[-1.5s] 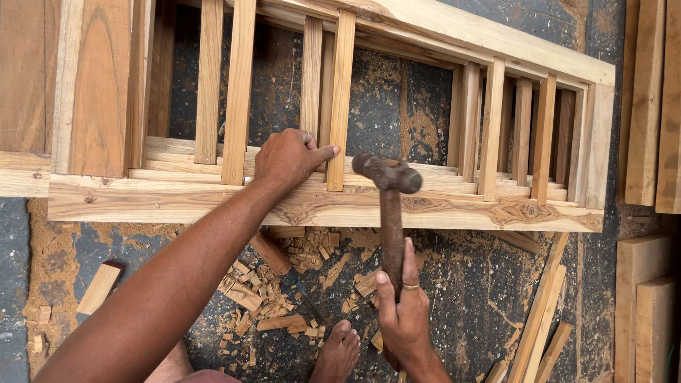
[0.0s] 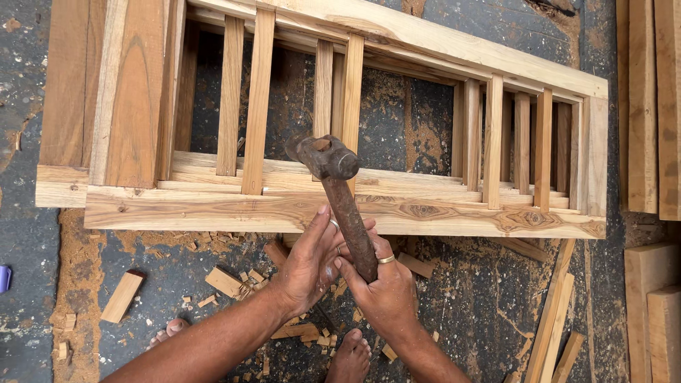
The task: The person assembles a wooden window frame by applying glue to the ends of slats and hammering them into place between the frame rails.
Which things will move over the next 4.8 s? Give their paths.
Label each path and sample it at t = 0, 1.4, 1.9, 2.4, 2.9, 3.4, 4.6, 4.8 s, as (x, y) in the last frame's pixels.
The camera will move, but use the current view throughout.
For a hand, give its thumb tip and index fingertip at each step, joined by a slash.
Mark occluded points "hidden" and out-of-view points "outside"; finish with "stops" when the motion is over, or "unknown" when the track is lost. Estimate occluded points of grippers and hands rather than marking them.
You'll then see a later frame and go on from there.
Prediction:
ball-peen hammer with wooden handle: (343, 202) (418, 199) (412, 187) (432, 196) (430, 192) (405, 208) (308, 245) (322, 233)
left hand: (321, 210)/(355, 207) (362, 281)/(369, 255) (246, 207)/(249, 197) (249, 216)/(244, 207) (249, 220)/(254, 208) (254, 210)/(259, 200) (247, 211)/(270, 164) (247, 213)/(268, 165)
right hand: (339, 264)/(358, 234) (371, 266)/(388, 236) (394, 240)/(396, 221) (404, 243)/(408, 230) (404, 237)/(408, 226) (388, 261)/(394, 239) (338, 314)/(348, 273) (340, 314)/(352, 270)

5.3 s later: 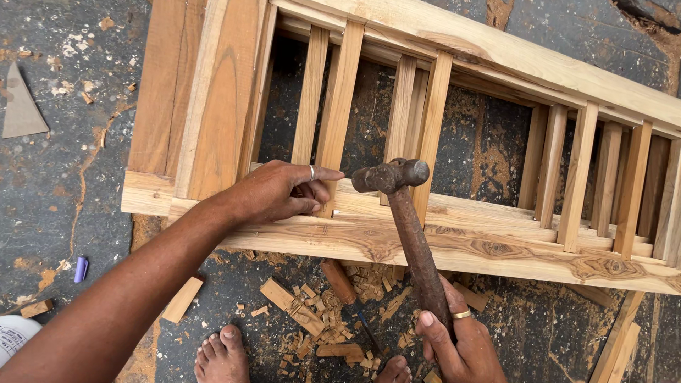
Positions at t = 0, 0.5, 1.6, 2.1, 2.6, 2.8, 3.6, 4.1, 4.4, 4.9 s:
ball-peen hammer with wooden handle: (410, 229) (425, 227) (399, 248) (383, 256) (390, 249) (382, 257) (448, 197) (480, 211) (470, 208) (405, 232)
left hand: (316, 208)/(341, 173) (321, 218)/(324, 192) (321, 214)/(333, 188) (320, 220)/(340, 169) (319, 215)/(338, 161) (320, 216)/(338, 161) (308, 210)/(319, 179) (325, 208)/(311, 186) (321, 207)/(307, 188) (326, 162)/(308, 147)
right hand: (425, 310)/(434, 271) (436, 296)/(441, 272) (426, 316)/(433, 288) (424, 329)/(429, 294) (421, 331)/(428, 295) (420, 326)/(429, 293) (443, 273)/(446, 240) (453, 271)/(460, 256) (446, 265)/(452, 253) (427, 295)/(442, 252)

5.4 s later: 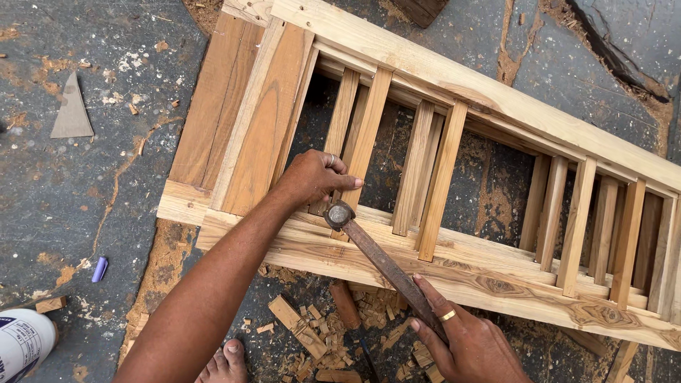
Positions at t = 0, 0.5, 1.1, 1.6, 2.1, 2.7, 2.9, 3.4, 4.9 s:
ball-peen hammer with wooden handle: (378, 259) (375, 251) (401, 252) (436, 262) (420, 298) (404, 280) (382, 258) (382, 254) (392, 250)
left hand: (360, 184)/(342, 181) (363, 185)/(344, 180) (361, 183)/(344, 180) (353, 195)/(340, 195) (356, 198)/(344, 201) (359, 184)/(342, 189) (360, 177)/(341, 178) (358, 171)/(339, 171) (359, 170)/(341, 168)
right hand: (419, 326)/(420, 269) (424, 324)/(422, 261) (427, 323)/(435, 278) (440, 314)/(445, 290) (436, 344)/(439, 320) (420, 343)/(431, 314) (407, 329)/(417, 290) (404, 323)/(419, 283) (403, 319)/(419, 279)

